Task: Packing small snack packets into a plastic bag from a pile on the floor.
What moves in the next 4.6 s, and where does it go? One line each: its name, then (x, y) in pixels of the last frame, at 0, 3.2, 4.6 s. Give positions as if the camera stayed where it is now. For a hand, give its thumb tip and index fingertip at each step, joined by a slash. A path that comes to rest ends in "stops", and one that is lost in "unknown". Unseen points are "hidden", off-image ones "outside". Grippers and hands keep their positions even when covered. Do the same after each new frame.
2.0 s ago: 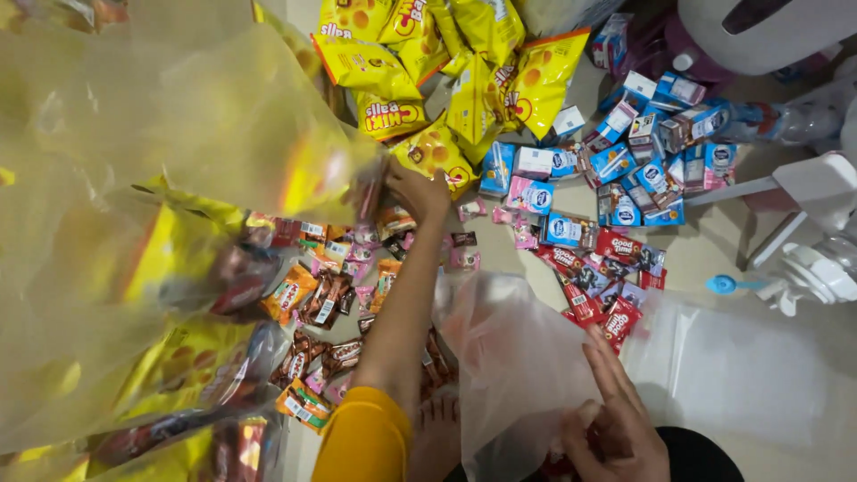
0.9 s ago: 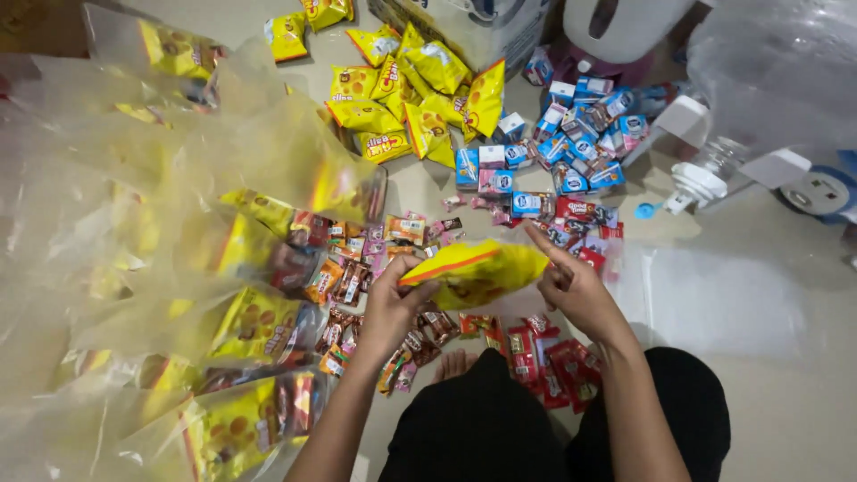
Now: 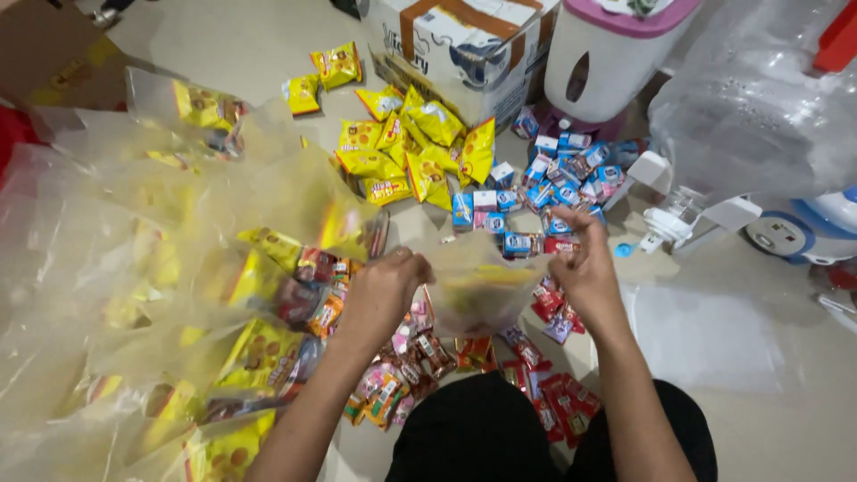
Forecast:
clear plastic bag: (703, 335) (614, 307) (540, 336)
left hand: (431, 275)/(422, 282) (415, 352)/(413, 343) (529, 291)/(529, 232)
right hand: (552, 270)/(559, 217) (647, 317)/(639, 316) (540, 334)/(557, 280)

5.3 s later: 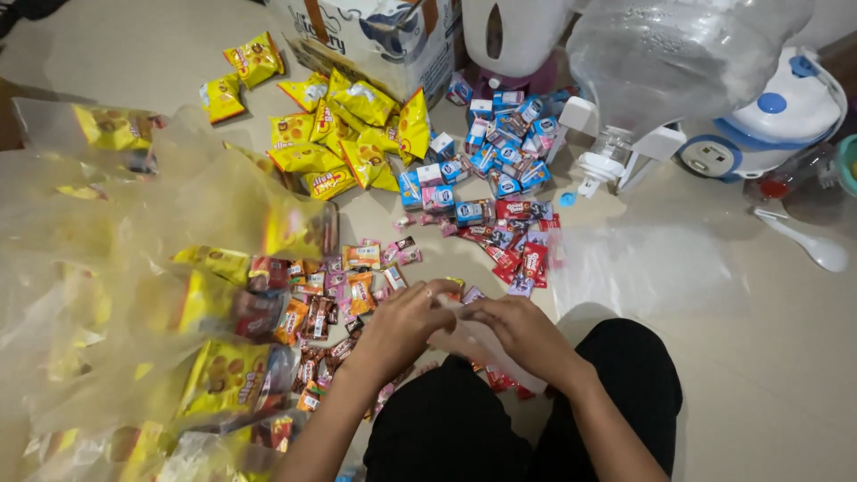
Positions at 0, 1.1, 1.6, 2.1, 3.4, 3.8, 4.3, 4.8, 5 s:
clear plastic bag: (475, 341) (430, 251) (430, 251) (433, 253) (417, 234) (426, 252) (420, 255) (438, 276) (480, 287)
small blue milk carton: (474, 213) (474, 213) (474, 213) (474, 213) (456, 249) (449, 285) (441, 296) (447, 324) (476, 316)
left hand: (440, 316)/(445, 328) (405, 314)/(425, 291) (428, 302)/(435, 269) (421, 305)/(431, 270) (437, 293)/(446, 253) (435, 298)/(447, 262) (423, 299)/(426, 256) (430, 315)/(457, 266) (445, 342)/(476, 289)
right hand: (476, 311)/(455, 309) (473, 320)/(465, 268) (497, 271)/(505, 259) (522, 278)/(545, 263) (456, 279)/(452, 255) (461, 306)/(452, 285) (456, 305)/(451, 295) (462, 326)/(458, 317) (484, 307)/(477, 306)

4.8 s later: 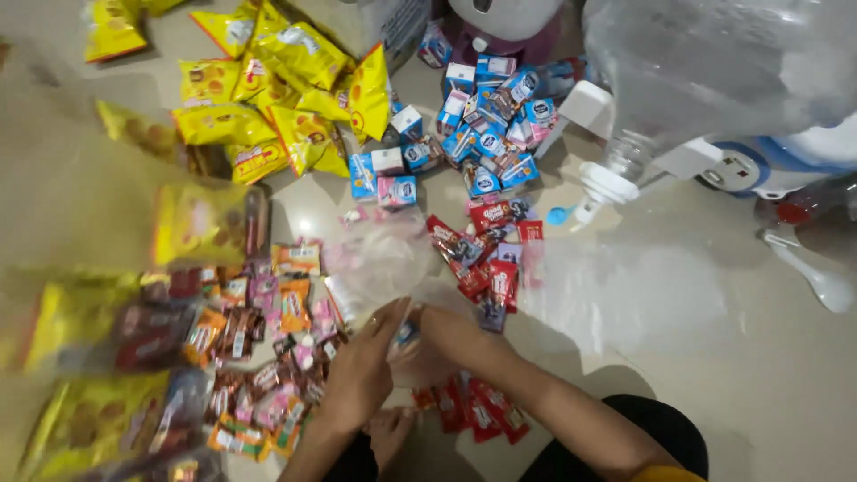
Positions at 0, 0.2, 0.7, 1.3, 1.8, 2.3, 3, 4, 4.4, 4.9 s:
clear plastic bag: (395, 288) (442, 317) (425, 343) (424, 333) (436, 377) (436, 367) (452, 329) (448, 355) (452, 354) (446, 347)
small blue milk carton: (406, 333) (436, 345) (415, 350) (381, 371) hidden hidden (402, 352) (395, 363) (393, 352) (392, 341)
orange-red wafer bar: (425, 376) (425, 376) (425, 376) (425, 376) (425, 376) (425, 376) hidden (435, 370) (585, 447) hidden
left hand: (374, 361)/(413, 300) (389, 402)/(434, 336) (372, 429)/(408, 357) (344, 402)/(386, 314) (379, 421)/(410, 331) (382, 373)/(394, 321) (389, 395)/(410, 326) (387, 390)/(408, 323) (391, 384)/(410, 321) (388, 388)/(404, 324)
right hand: (422, 335)/(420, 323) (447, 331)/(439, 329) (422, 320)/(422, 321) (429, 372)/(412, 317) (528, 338)/(516, 326) (531, 327)/(532, 321) (465, 322)/(474, 306) (415, 364)/(425, 344) (574, 430)/(578, 406) (463, 367)/(465, 333)

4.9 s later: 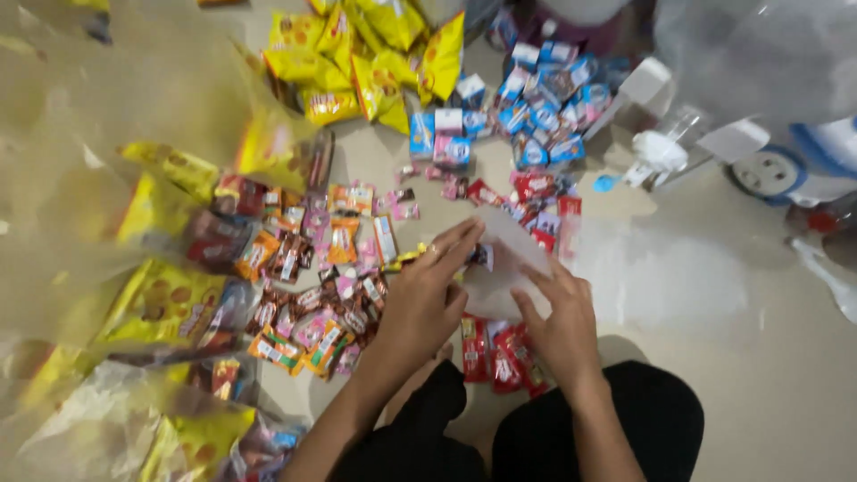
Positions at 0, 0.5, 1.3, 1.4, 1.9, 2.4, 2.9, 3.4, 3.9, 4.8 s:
clear plastic bag: (506, 265) (485, 279) (486, 276) (487, 279) (500, 271) (484, 280) (481, 280) (494, 274) (476, 277) (495, 280)
brown chocolate snack packet: hidden hidden (348, 294) (337, 274) (472, 260) (447, 278) (447, 276) (451, 276) (446, 278) (463, 284)
small pink marshmallow packet: hidden hidden hidden hidden hidden (346, 292) (353, 295) (476, 287) hidden hidden
left hand: (452, 289)/(482, 226) (398, 287)/(402, 236) (356, 302)/(347, 269) (342, 282)/(343, 257) (461, 281)/(466, 268) (319, 299)/(317, 275) (347, 300)/(351, 290) (442, 295)/(441, 249) (336, 291)/(335, 272) (458, 291)/(450, 261)
right hand: (515, 291)/(517, 265) (523, 309)/(522, 262) (522, 307)/(523, 258) (522, 307)/(524, 258) (526, 309)/(534, 262) (514, 309)/(527, 264) (511, 309)/(524, 265) (521, 304)/(532, 257) (516, 309)/(523, 261) (524, 307)/(533, 258)

